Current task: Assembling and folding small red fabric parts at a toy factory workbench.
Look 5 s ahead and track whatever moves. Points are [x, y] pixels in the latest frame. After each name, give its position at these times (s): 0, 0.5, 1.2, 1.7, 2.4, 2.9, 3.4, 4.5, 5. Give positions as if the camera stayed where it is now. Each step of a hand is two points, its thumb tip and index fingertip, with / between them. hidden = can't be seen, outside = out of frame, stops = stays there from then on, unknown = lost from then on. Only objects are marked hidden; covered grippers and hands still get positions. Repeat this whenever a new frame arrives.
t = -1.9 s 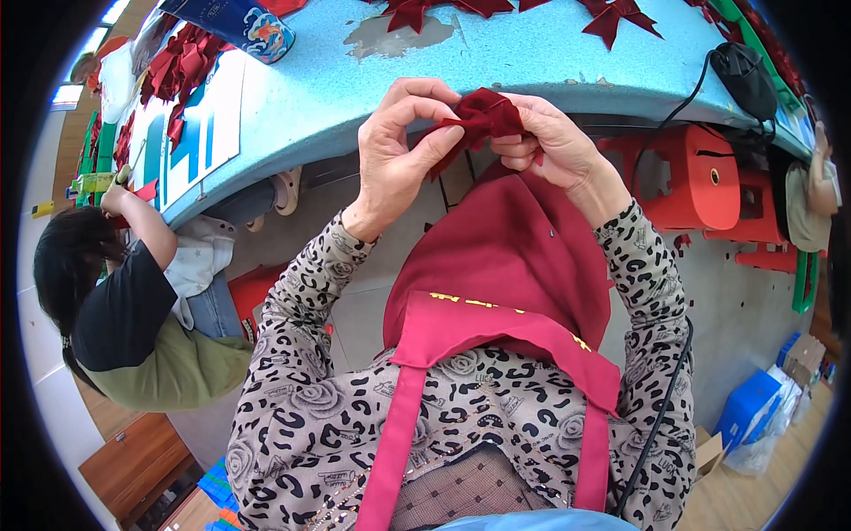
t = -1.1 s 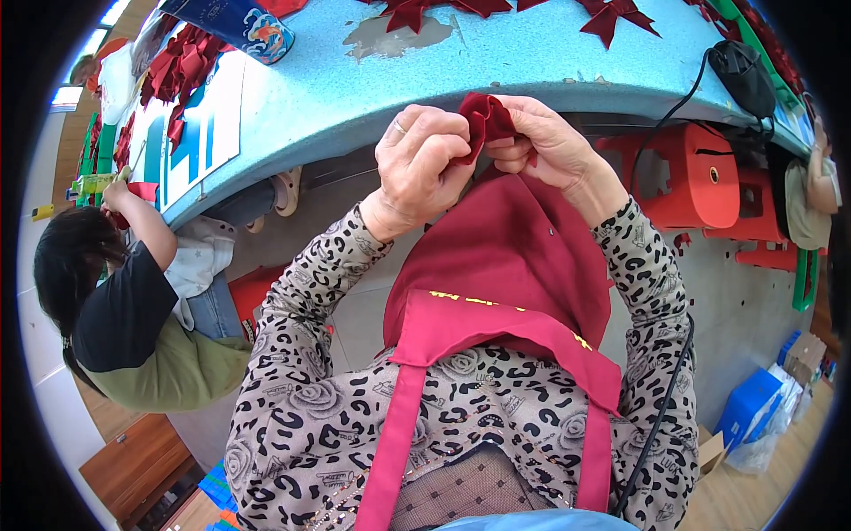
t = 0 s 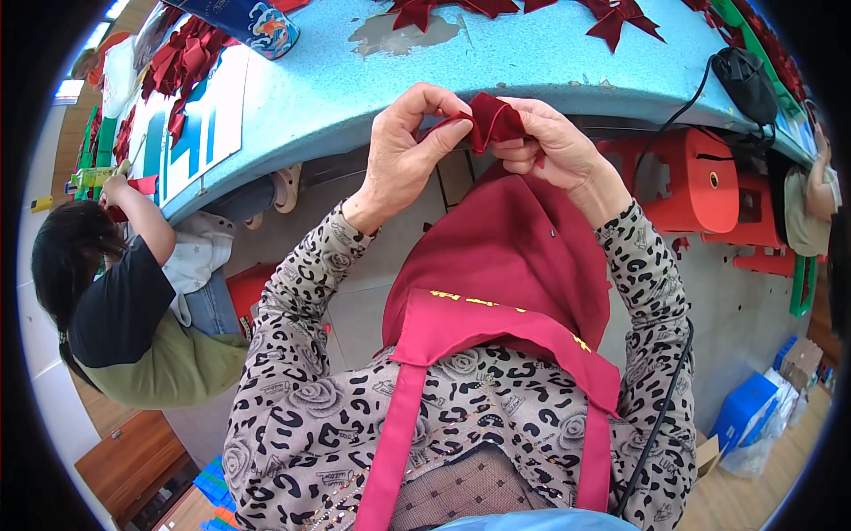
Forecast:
left hand: [465, 125]/[460, 117] [462, 121]/[458, 113] [477, 140]/[479, 113] [475, 159]/[479, 149] [470, 154]/[462, 122] [473, 160]/[476, 136] [473, 159]/[469, 144] [451, 136]/[433, 128] [450, 133]/[438, 125]
right hand: [511, 106]/[490, 119] [510, 105]/[489, 116] [535, 96]/[511, 104] [533, 99]/[509, 113] [528, 109]/[497, 120] [528, 116]/[496, 129] [530, 111]/[489, 122] [516, 109]/[474, 120] [522, 107]/[479, 117]

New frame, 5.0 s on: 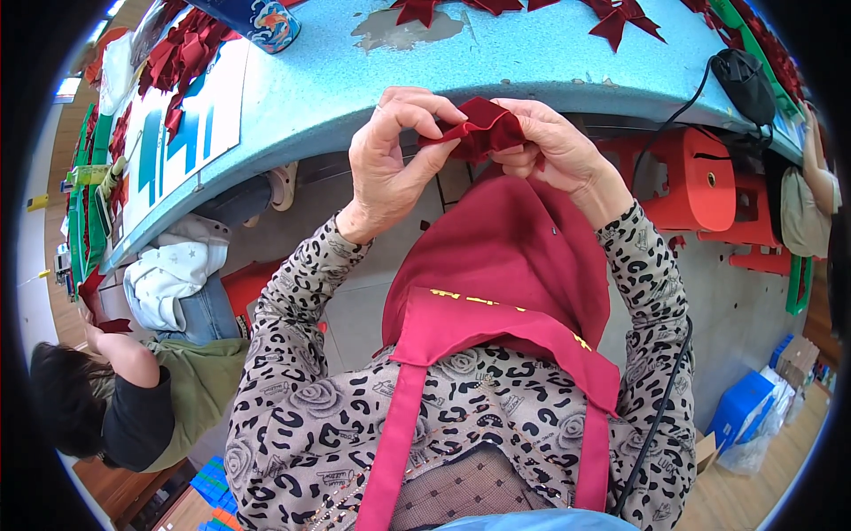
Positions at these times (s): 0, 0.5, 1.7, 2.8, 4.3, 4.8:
dark red velvet ribbon bow: [485, 129] [491, 132] [484, 141] [476, 145] [465, 148] [445, 154]
left hand: [448, 138]/[435, 131] [456, 144]/[451, 134] [462, 160]/[465, 152] [458, 149]/[464, 144] [460, 154]/[460, 137] [441, 166]/[443, 153]
right hand: [520, 113]/[477, 122] [517, 117]/[483, 129] [510, 126]/[468, 134] [477, 145]/[448, 141] [472, 148]/[467, 148] [453, 155]/[457, 149]

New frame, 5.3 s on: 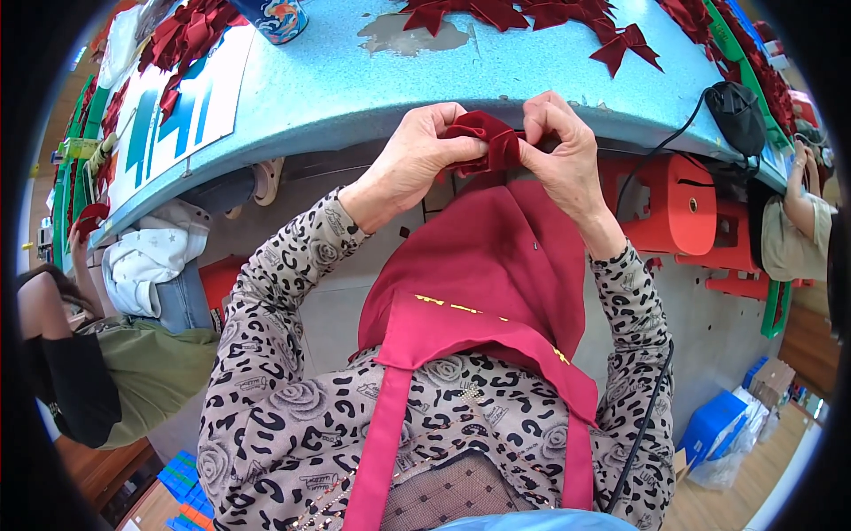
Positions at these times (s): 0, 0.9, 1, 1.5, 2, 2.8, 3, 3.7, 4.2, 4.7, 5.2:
dark red velvet ribbon bow: [489, 139] [430, 148] [428, 151] [419, 151] [426, 155] [431, 157] [431, 153] [427, 159] [441, 155] [435, 146] [437, 132]
left hand: [487, 145]/[487, 136] [433, 151]/[431, 146] [432, 156]/[425, 151] [421, 159]/[414, 153] [422, 167]/[420, 160] [425, 165]/[427, 164] [419, 162]/[421, 164] [421, 168]/[427, 164] [435, 160]/[443, 158] [427, 151]/[432, 154] [429, 138]/[443, 132]
right hand: [508, 137]/[524, 134] [451, 163]/[443, 144] [449, 161]/[441, 146] [434, 160]/[429, 145] [439, 166]/[433, 151] [441, 168]/[438, 154] [441, 170]/[438, 153] [440, 168]/[436, 156] [462, 160]/[457, 154] [451, 157]/[447, 146] [458, 142]/[455, 136]

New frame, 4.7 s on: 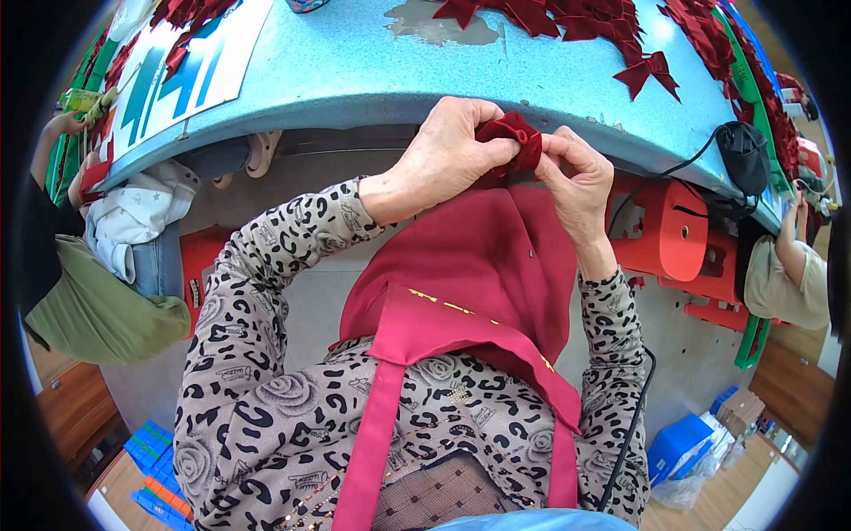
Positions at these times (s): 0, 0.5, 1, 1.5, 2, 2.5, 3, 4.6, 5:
dark red velvet ribbon bow: [519, 141] [525, 127] [526, 142] [532, 143] [526, 152] [501, 159] [516, 148] [540, 129] [543, 126]
left hand: [515, 145]/[514, 148] [523, 132]/[532, 129] [513, 120]/[525, 130] [519, 141]/[531, 141] [507, 155]/[520, 144] [487, 150]/[500, 148] [500, 147]/[514, 144] [538, 122]/[544, 126] [535, 118]/[546, 119]
right hand: [530, 156]/[530, 144] [538, 142]/[540, 135] [538, 145]/[538, 139] [543, 143]/[541, 136] [534, 150]/[534, 145] [515, 156]/[515, 149] [528, 150]/[529, 148] [551, 139]/[547, 126] [553, 137]/[547, 125]

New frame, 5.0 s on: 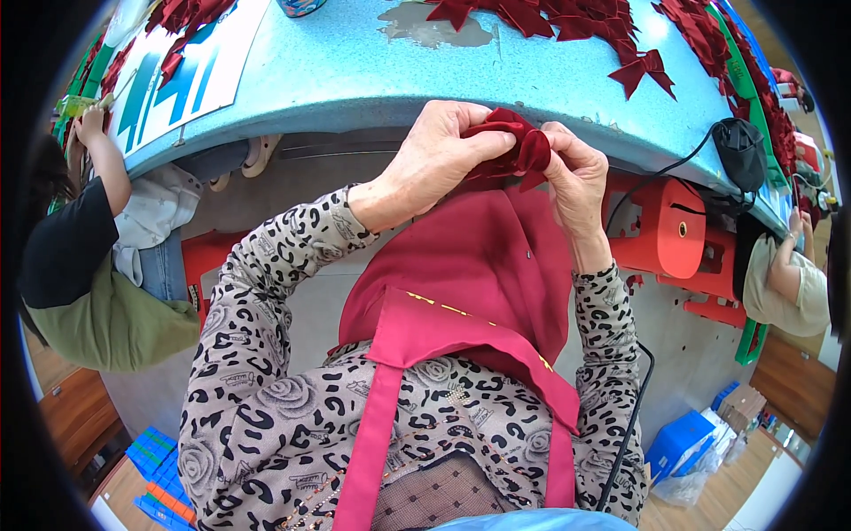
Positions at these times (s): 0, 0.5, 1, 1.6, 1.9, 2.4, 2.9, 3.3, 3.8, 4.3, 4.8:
dark red velvet ribbon bow: [521, 145] [516, 143] [485, 156] [467, 158] [468, 157] [475, 152] [476, 153] [469, 155] [473, 151] [465, 158] [476, 171]
left hand: [512, 139]/[524, 138] [513, 143]/[517, 147] [478, 156]/[485, 157] [456, 167]/[465, 155] [456, 167]/[467, 155] [462, 158]/[469, 149] [462, 156]/[466, 150] [458, 160]/[463, 150] [454, 160]/[460, 149] [439, 118]/[463, 142] [451, 191]/[472, 166]
right hand: [532, 154]/[527, 143] [530, 160]/[521, 149] [506, 178]/[492, 160] [482, 178]/[477, 153] [479, 174]/[477, 150] [482, 166]/[479, 146] [481, 164]/[479, 152] [476, 165]/[475, 154] [479, 156]/[479, 158] [487, 162]/[487, 158] [496, 174]/[490, 155]

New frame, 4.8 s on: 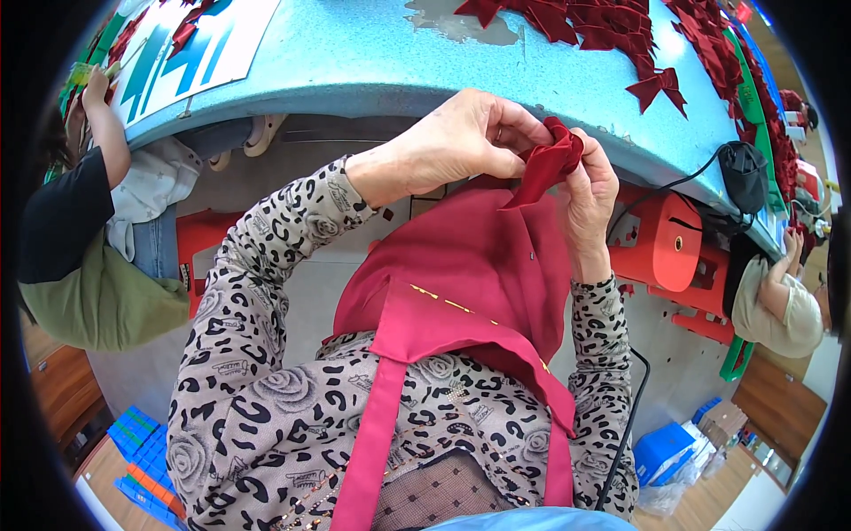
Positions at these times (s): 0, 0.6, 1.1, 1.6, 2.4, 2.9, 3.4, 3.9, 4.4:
dark red velvet ribbon bow: [552, 157] [552, 159] [560, 143] [521, 111] [555, 99] [561, 105] [553, 104] [547, 114] [555, 116]
left hand: [533, 171]/[551, 150] [536, 157]/[548, 143] [557, 141]/[562, 136] [511, 96]/[518, 87] [548, 86]/[552, 81] [555, 93]/[561, 88] [546, 94]/[552, 93] [541, 106]/[546, 103] [547, 111]/[552, 106]
right hand: [569, 163]/[561, 143] [567, 167]/[559, 149] [569, 153]/[568, 148] [550, 116]/[557, 112] [600, 107]/[599, 110] [589, 116]/[587, 123] [584, 109]/[580, 114] [590, 117]/[572, 121] [589, 117]/[593, 120]

